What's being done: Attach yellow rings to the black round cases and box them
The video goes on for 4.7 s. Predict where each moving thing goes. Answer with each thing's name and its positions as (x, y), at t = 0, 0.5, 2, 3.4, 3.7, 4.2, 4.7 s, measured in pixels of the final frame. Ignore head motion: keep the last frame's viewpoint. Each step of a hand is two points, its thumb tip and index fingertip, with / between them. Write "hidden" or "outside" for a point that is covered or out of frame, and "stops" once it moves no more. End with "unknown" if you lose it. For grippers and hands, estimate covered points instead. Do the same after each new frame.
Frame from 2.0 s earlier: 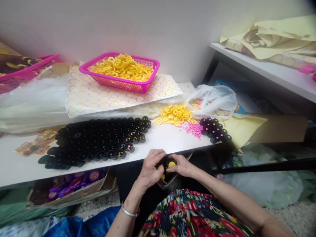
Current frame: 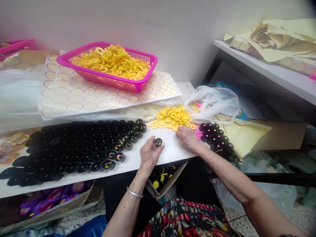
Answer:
left hand: (162, 144)/(156, 137) (163, 146)/(160, 140) (162, 145)/(159, 141) (154, 141)/(152, 143) (156, 139)/(157, 142) (159, 140)/(158, 142) (159, 137)/(158, 142)
right hand: (178, 135)/(178, 138) (172, 138)/(170, 140) (168, 135)/(167, 135) (157, 145)/(157, 140) (158, 145)/(156, 141) (161, 136)/(158, 140) (159, 136)/(160, 142)

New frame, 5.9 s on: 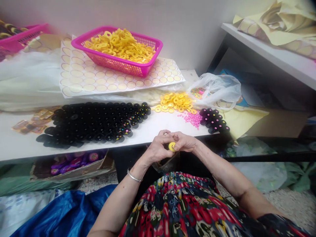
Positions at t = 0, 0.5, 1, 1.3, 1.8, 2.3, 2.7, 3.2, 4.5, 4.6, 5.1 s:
black round case: (172, 147) (172, 147) (165, 155) hidden hidden hidden hidden hidden hidden hidden hidden
yellow plastic ring: (172, 146) (172, 146) (165, 155) hidden hidden hidden hidden hidden hidden hidden hidden
black round case: hidden hidden hidden hidden (156, 119) (162, 118) (161, 120) stops
left hand: (172, 152)/(177, 147) (173, 153)/(177, 150) (157, 135)/(164, 128) (144, 117)/(146, 116) (156, 119)/(155, 123) (164, 120)/(164, 120) (163, 125)/(160, 115) (165, 125)/(163, 120) (164, 127)/(161, 120) (164, 127)/(161, 121) (160, 123)/(158, 115)
right hand: (176, 150)/(165, 142) (172, 153)/(167, 143) (164, 162)/(161, 152) (164, 154)/(161, 151) (188, 109)/(187, 111) (179, 114)/(178, 116) (174, 124)/(172, 126) (171, 119)/(170, 121) (170, 113)/(172, 113) (169, 112)/(171, 113) (172, 111)/(173, 116)

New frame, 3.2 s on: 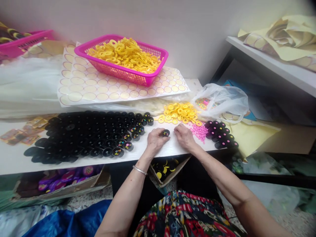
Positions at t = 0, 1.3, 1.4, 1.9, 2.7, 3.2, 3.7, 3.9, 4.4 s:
yellow plastic ring: hidden hidden hidden (175, 127) (167, 135) stops
left hand: (168, 138)/(166, 132) (167, 139)/(165, 132) (167, 139)/(165, 133) (165, 137)/(162, 128) (162, 135)/(161, 135) (165, 131)/(165, 135) (167, 130)/(165, 134) (166, 129)/(165, 134) (166, 132)/(166, 134)
right hand: (175, 131)/(174, 133) (175, 124)/(176, 124) (173, 124)/(175, 123) (177, 124)/(179, 129) (166, 139)/(166, 137) (165, 136)/(166, 138) (166, 130)/(164, 133) stops

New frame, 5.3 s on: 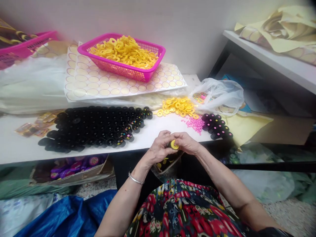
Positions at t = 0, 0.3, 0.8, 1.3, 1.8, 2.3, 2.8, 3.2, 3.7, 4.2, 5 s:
black round case: (174, 145) (176, 146) (174, 148) (175, 150) (169, 157) hidden hidden hidden hidden hidden hidden
yellow plastic ring: (174, 144) (176, 146) (174, 147) (175, 149) (170, 156) hidden hidden hidden hidden hidden hidden
black round case: (149, 115) (149, 115) (149, 115) (149, 115) (149, 115) (153, 119) (157, 123) (160, 126) (163, 127) stops
left hand: (178, 150)/(179, 143) (180, 150)/(180, 145) (179, 155)/(179, 144) (179, 154)/(181, 149) (165, 155)/(173, 150) (148, 114)/(152, 113) (160, 126)/(162, 125) (163, 129)/(159, 120) (165, 131)/(163, 125) (167, 131)/(163, 124) (165, 132)/(162, 122)
right hand: (175, 142)/(169, 142) (178, 150)/(169, 141) (186, 137)/(169, 142) (177, 154)/(169, 144) (168, 163)/(160, 149) (163, 165)/(163, 159) (161, 114)/(160, 112) (178, 116)/(177, 117) (181, 116)/(181, 118) (201, 99)/(199, 97) (161, 113)/(159, 113)

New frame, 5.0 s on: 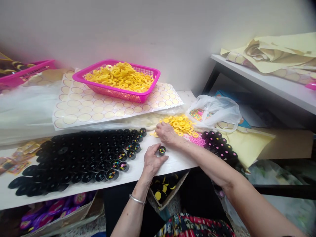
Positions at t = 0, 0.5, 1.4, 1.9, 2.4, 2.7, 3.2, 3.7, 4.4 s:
left hand: (166, 156)/(161, 144) (166, 155)/(160, 144) (166, 154)/(162, 147) (167, 155)/(163, 148) (166, 155)/(164, 148) (166, 154)/(163, 147) (166, 155)/(164, 148) (168, 155)/(165, 148) (165, 155)/(165, 152)
right hand: (160, 133)/(158, 133) (192, 128)/(190, 130) (198, 119)/(195, 121) (183, 140)/(185, 142) (177, 148)/(177, 150) (177, 144)/(177, 145) (179, 141)/(178, 143) (172, 144)/(172, 145) (165, 151)/(164, 152)

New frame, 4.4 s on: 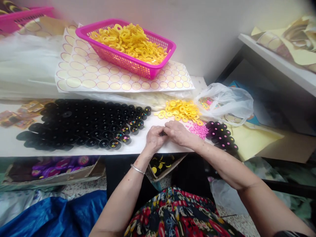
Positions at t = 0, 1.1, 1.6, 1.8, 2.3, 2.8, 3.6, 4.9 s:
yellow plastic ring: hidden hidden hidden hidden hidden hidden (183, 121) (168, 132)
left hand: (166, 136)/(167, 133) (168, 137)/(165, 128) (167, 136)/(168, 132) (167, 136)/(167, 133) (168, 137)/(167, 132) (169, 139)/(164, 127) (165, 130)/(163, 128) (165, 129)/(166, 130)
right hand: (167, 132)/(166, 133) (175, 120)/(175, 120) (167, 131)/(167, 134) (166, 132)/(166, 134) (171, 126)/(171, 126) (178, 120)/(178, 121) (183, 118)/(180, 121) (165, 135)/(165, 132)

